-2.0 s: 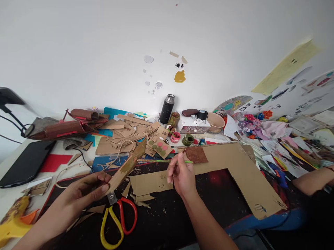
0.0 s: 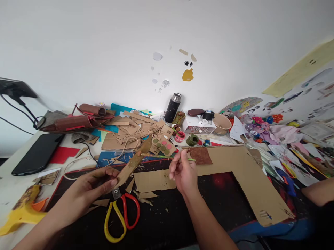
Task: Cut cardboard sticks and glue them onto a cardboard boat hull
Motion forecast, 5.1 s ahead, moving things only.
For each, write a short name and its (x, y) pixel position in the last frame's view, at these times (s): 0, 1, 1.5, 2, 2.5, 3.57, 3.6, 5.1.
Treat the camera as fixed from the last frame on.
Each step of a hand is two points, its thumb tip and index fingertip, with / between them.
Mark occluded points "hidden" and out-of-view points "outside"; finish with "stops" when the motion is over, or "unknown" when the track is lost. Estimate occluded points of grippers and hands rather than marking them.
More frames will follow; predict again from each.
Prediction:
painted cardboard boat hull: (134, 163) (138, 159) (139, 156) (139, 157) (137, 157) (137, 155) (137, 155) (138, 159)
thin green paintbrush: (168, 158) (163, 163) (164, 162) (163, 163) (164, 162) (161, 163) (159, 165) (164, 157)
left hand: (120, 178)/(119, 181) (129, 175)/(127, 174) (131, 176)/(132, 169) (127, 179)/(127, 170) (124, 179)/(125, 170) (125, 177)/(129, 167) (126, 177)/(129, 167) (128, 181)/(132, 170)
right hand: (184, 150)/(174, 161) (180, 154)/(171, 166) (180, 154)/(170, 166) (181, 153)/(171, 165) (182, 152)/(173, 164) (177, 153)/(170, 166) (176, 154)/(169, 167) (179, 149)/(171, 160)

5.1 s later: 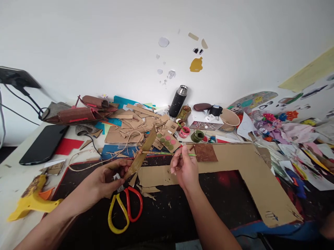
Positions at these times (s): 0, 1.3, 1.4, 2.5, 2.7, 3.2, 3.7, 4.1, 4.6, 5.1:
painted cardboard boat hull: (141, 154) (140, 148) (140, 148) (136, 147) (136, 148) (135, 148) (133, 150) stops
thin green paintbrush: (168, 153) (163, 160) (163, 160) (161, 166) (162, 166) (162, 166) (166, 160) (167, 159) (164, 164) (162, 165)
left hand: (131, 176)/(135, 165) (131, 176)/(133, 159) (131, 176)/(133, 158) (130, 166)/(130, 162) (130, 165)/(130, 162) (132, 165)/(128, 162) (130, 165)/(127, 161) stops
right hand: (185, 145)/(175, 157) (178, 151)/(169, 164) (178, 151)/(170, 164) (177, 153)/(170, 167) (177, 153)/(170, 167) (178, 152)/(170, 166) (182, 151)/(173, 164) (184, 149)/(175, 161) (182, 151)/(174, 164) (178, 153)/(170, 167)

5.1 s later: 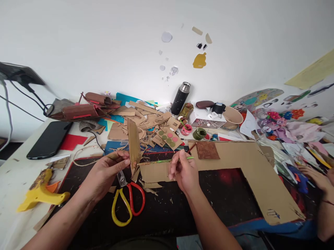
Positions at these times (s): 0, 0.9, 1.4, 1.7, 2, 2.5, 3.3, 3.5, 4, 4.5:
painted cardboard boat hull: (134, 146) (131, 145) (131, 146) (132, 147) (132, 147) (133, 147) (136, 150) (137, 151) (139, 157) (141, 165)
thin green paintbrush: (164, 161) (162, 162) (164, 161) (166, 159) (164, 161) (167, 158) (169, 157) (165, 161) (170, 154) (174, 150)
left hand: (132, 160)/(127, 157) (130, 157)/(126, 155) (131, 159)/(125, 156) (131, 159)/(126, 157) (132, 160)/(126, 157) (132, 160)/(127, 158) (135, 166)/(131, 164) (135, 167)/(133, 165) (134, 174)/(133, 174) (133, 184)/(134, 185)
right hand: (181, 150)/(172, 164) (179, 151)/(171, 164) (181, 149)/(173, 162) (184, 148)/(175, 161) (182, 149)/(174, 162) (184, 148)/(176, 160) (187, 147)/(178, 159) (184, 148)/(176, 160) (187, 145)/(179, 156) (192, 141)/(184, 151)

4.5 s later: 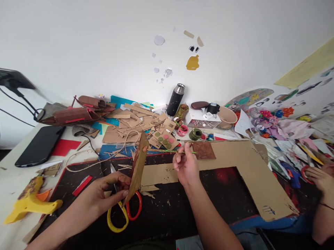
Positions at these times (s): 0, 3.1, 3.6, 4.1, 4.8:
painted cardboard boat hull: (137, 167) hidden (135, 153) (137, 151) (127, 144)
thin green paintbrush: (170, 151) (195, 117) (188, 117) (183, 123) (183, 123)
right hand: (188, 142)/(180, 152) (200, 106)/(195, 118) (191, 106)/(188, 117) (196, 117)/(195, 124) (193, 148)/(189, 155)

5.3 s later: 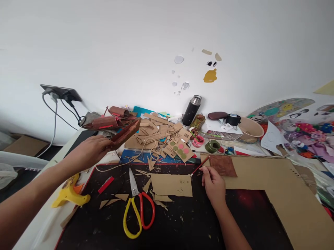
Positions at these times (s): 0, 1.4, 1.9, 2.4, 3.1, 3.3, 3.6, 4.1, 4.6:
bunch of thin cardboard sticks: (142, 172) (142, 172) (142, 172) (143, 167) (158, 160) (159, 159) (159, 162) (163, 162) (160, 166)
left hand: (113, 147)/(115, 147) (118, 155)/(109, 164) (141, 174)/(142, 170) (140, 171)/(138, 174) (157, 163)/(154, 165) (156, 162)/(153, 165) (158, 165)/(155, 167) (155, 159)/(153, 158) (158, 168)/(160, 167)
right hand: (204, 166)/(199, 171) (203, 168)/(199, 171) (191, 175)/(188, 180) (168, 190)/(167, 192) (172, 159)/(168, 162) (167, 153)/(164, 155) (160, 159)/(159, 159) (167, 156)/(167, 160) (163, 160)/(162, 163)

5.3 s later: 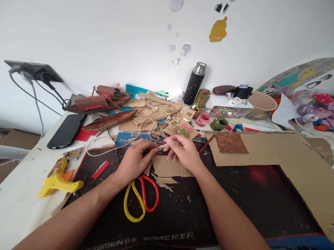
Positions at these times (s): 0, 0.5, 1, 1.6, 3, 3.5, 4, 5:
bunch of thin cardboard sticks: (162, 147) (160, 147) (171, 140) (174, 151) (168, 145) (154, 139) (152, 142) (161, 140)
left hand: (157, 148)/(158, 152) (162, 152)/(162, 146) (154, 142)/(156, 143) (160, 137)/(160, 140) (142, 122)/(137, 123) (156, 139)/(153, 140) (156, 140)/(152, 139) (145, 143)/(146, 140)
right hand: (165, 140)/(164, 144) (164, 143)/(163, 143) (176, 133)/(175, 136) (176, 145)/(174, 148) (173, 147)/(171, 149) (153, 129)/(155, 136) (153, 135)/(154, 138) (170, 133)/(170, 140)

